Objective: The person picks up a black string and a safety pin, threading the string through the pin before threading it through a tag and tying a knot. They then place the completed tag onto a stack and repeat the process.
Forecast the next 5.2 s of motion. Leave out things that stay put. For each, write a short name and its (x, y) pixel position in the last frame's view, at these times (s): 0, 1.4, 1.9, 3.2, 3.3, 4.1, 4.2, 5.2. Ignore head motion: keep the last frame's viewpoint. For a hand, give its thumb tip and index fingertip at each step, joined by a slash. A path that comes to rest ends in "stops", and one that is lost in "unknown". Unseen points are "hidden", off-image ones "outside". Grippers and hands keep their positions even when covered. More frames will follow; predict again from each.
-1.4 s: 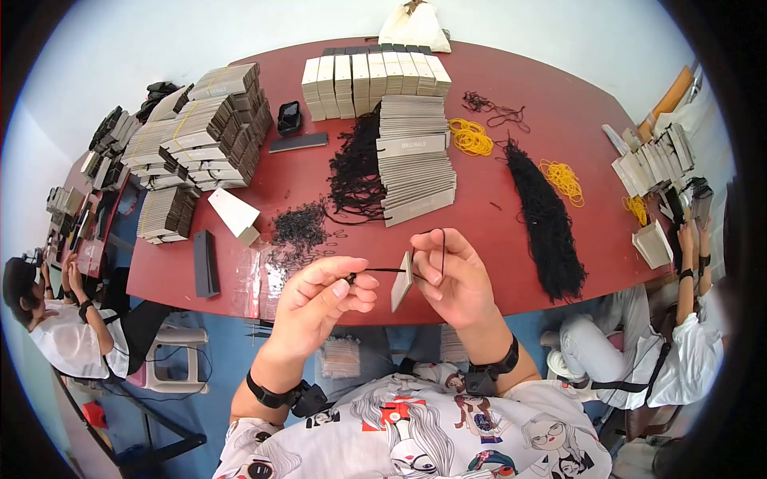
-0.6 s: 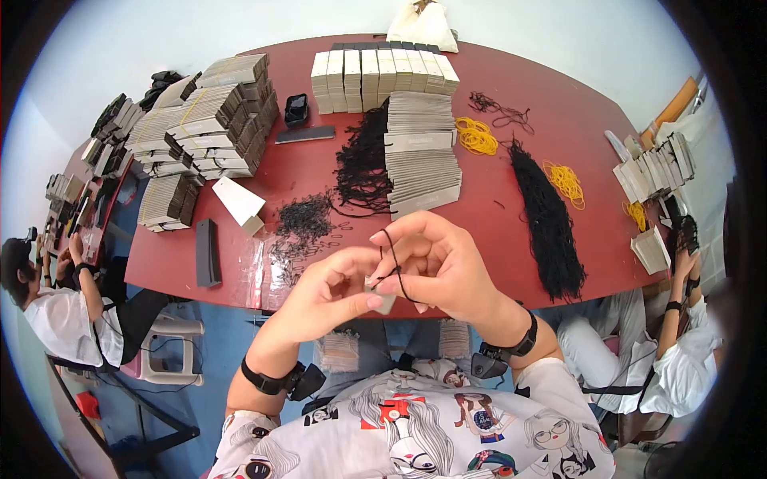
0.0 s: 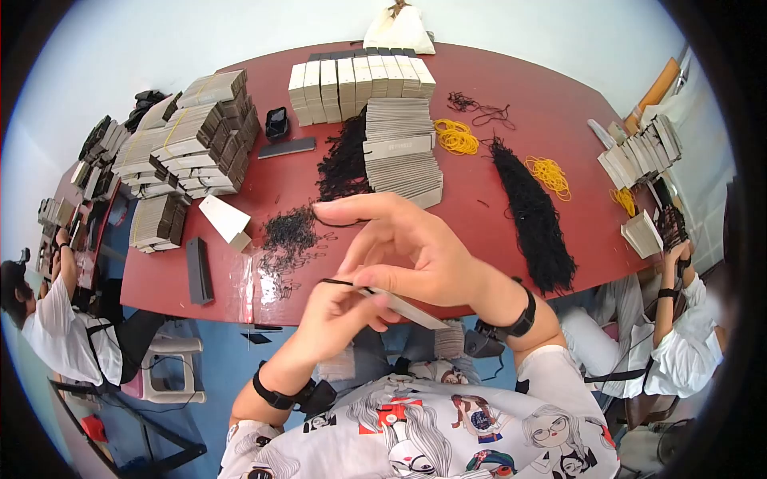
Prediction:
black string: hidden hidden (551, 190) (458, 259) (450, 265) (468, 256) (395, 262) (368, 271)
left hand: (386, 306)/(393, 283) (309, 247)/(306, 242) (299, 247)/(294, 245) (301, 249)/(299, 246) (301, 252)/(299, 249) (323, 261)/(329, 252) (355, 277)/(355, 262) (356, 276)/(356, 267)
right hand: (366, 276)/(347, 212) (517, 211)/(523, 201) (559, 171)/(564, 173) (501, 210)/(506, 209) (465, 236)/(471, 234) (408, 274)/(414, 268) (397, 265)/(398, 266) (377, 274)/(378, 272)

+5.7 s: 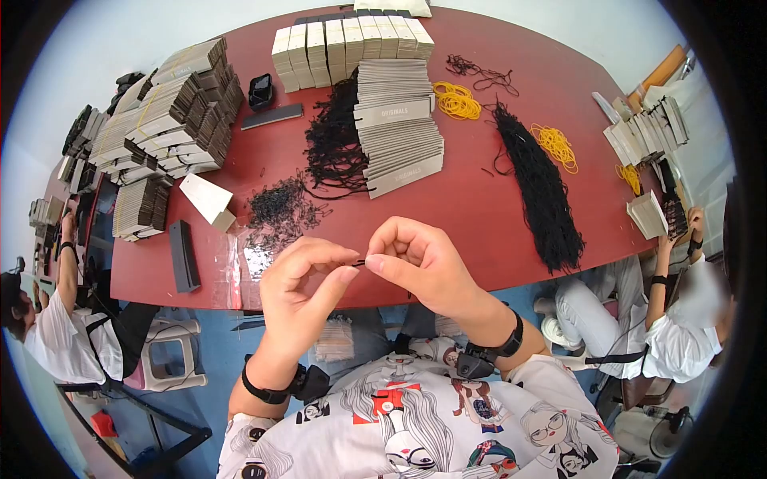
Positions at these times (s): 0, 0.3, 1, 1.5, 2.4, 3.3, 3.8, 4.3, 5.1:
black string: (360, 262) (357, 266) (355, 265) (356, 248) (363, 225) (344, 240) (395, 254) (340, 234) (355, 241)
small black safety pin: hidden hidden hidden (340, 245) (344, 231) (346, 248) hidden hidden hidden
left hand: (352, 269)/(351, 256) (348, 268)/(345, 263) (344, 271)/(341, 261) (338, 256)/(332, 235) (338, 244)/(335, 240) (339, 261)/(333, 249) (345, 256)/(343, 245) (329, 227)/(326, 229) (350, 251)/(352, 243)
right hand: (372, 261)/(373, 258) (367, 267)/(371, 266) (364, 272)/(363, 266) (366, 254)/(367, 247) (372, 232)/(374, 232) (358, 241)/(355, 238) (365, 258)/(365, 249) (350, 233)/(341, 251) (367, 247)/(372, 240)

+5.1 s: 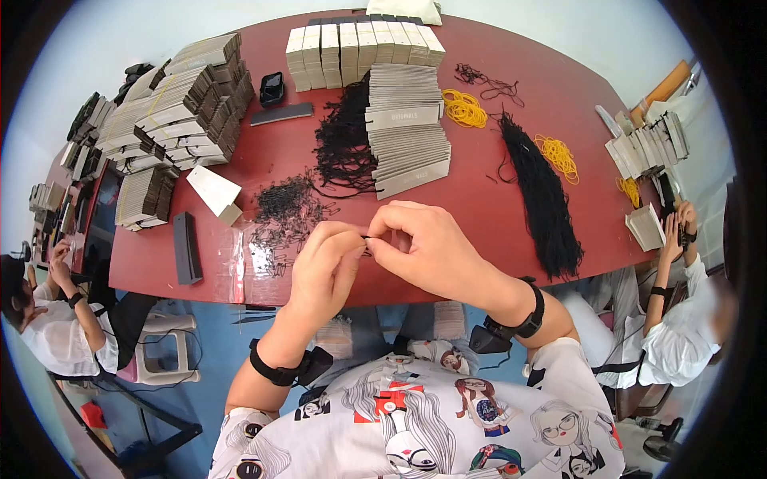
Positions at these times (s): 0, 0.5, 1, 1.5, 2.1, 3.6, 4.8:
black string: (366, 238) (369, 252) (360, 261) (314, 263) (357, 259) (281, 325) (236, 357)
left hand: (359, 248)/(362, 239) (358, 247)/(355, 248) (353, 256)/(353, 256) (342, 264)/(338, 255) (347, 265)/(351, 258) (249, 375)/(252, 365) (236, 365)/(236, 362)
right hand: (377, 244)/(382, 238) (385, 250)/(380, 241) (370, 268)/(370, 254) (360, 260)/(361, 253) (364, 258)/(362, 253) (327, 285)/(330, 285) (272, 343)/(276, 332)

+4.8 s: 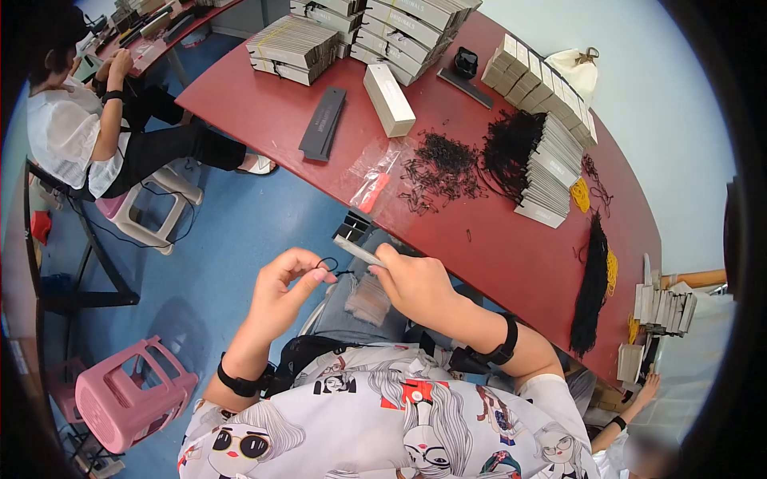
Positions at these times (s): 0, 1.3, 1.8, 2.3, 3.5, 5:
black string: (327, 265) (340, 244) (339, 250) (401, 234) (566, 233) (504, 220)
grey paper hang tag: (361, 251) (360, 252) (340, 268) (418, 271) (578, 242) (536, 262)
left hand: (322, 273)/(322, 269) (337, 249)/(339, 251) (326, 261)/(332, 252) (385, 254)/(391, 250) (536, 229)/(540, 213) (531, 240)/(533, 230)
right hand: (374, 272)/(387, 263) (367, 269)/(373, 263) (353, 282)/(365, 274) (430, 251)/(416, 241) (603, 246)/(601, 238) (538, 275)/(538, 248)

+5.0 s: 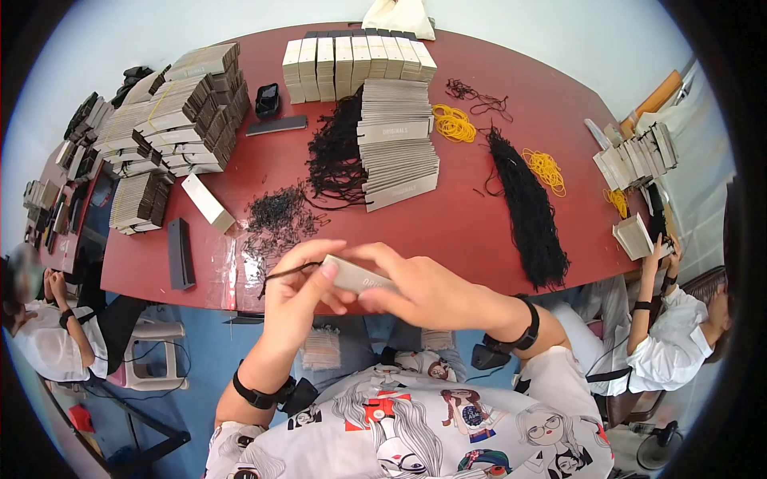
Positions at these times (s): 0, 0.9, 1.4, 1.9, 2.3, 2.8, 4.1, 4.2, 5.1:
black string: hidden hidden (494, 188) (549, 159) (547, 117) (426, 267) (435, 270) (431, 271) (366, 280)
left hand: (330, 268)/(340, 249) (320, 273)/(321, 260) (322, 258)/(321, 254) (317, 257)/(314, 255) (317, 257)/(312, 254) (315, 260)/(312, 257) (386, 273)/(385, 267) (379, 275)/(381, 267) (357, 280)/(357, 274)
right hand: (367, 292)/(359, 262) (432, 126)/(441, 114) (511, 196)/(514, 186) (556, 133)/(554, 135) (569, 81)/(569, 75) (458, 248)/(465, 235) (470, 267)/(478, 264) (466, 267)/(473, 260) (371, 287)/(373, 279)

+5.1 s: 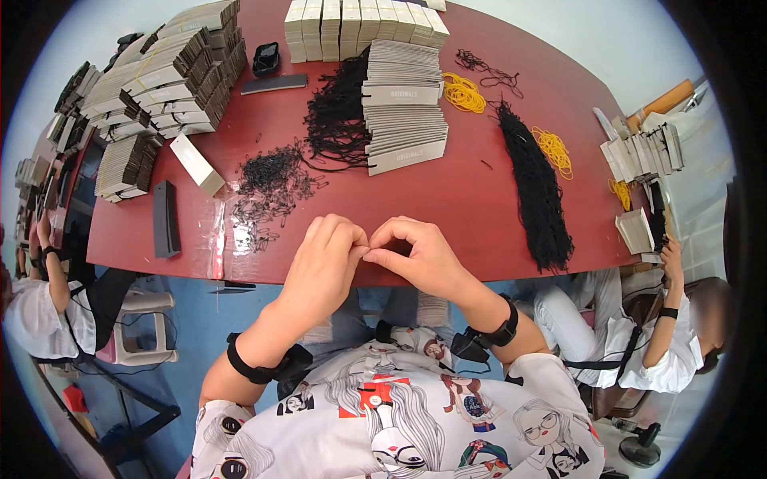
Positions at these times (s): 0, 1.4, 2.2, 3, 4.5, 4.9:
black string: (367, 249) (352, 225) (378, 269) (363, 219) (363, 252) (353, 247)
left hand: (357, 249)/(357, 242) (334, 233)/(320, 220) (349, 254)/(353, 226) (343, 230)/(340, 228) (345, 234)/(345, 237) (347, 233)/(337, 230)
right hand: (371, 257)/(375, 248) (361, 233)/(364, 230) (376, 251)/(372, 242) (370, 236)/(370, 225) (377, 243)/(372, 238) (360, 245)/(361, 233)

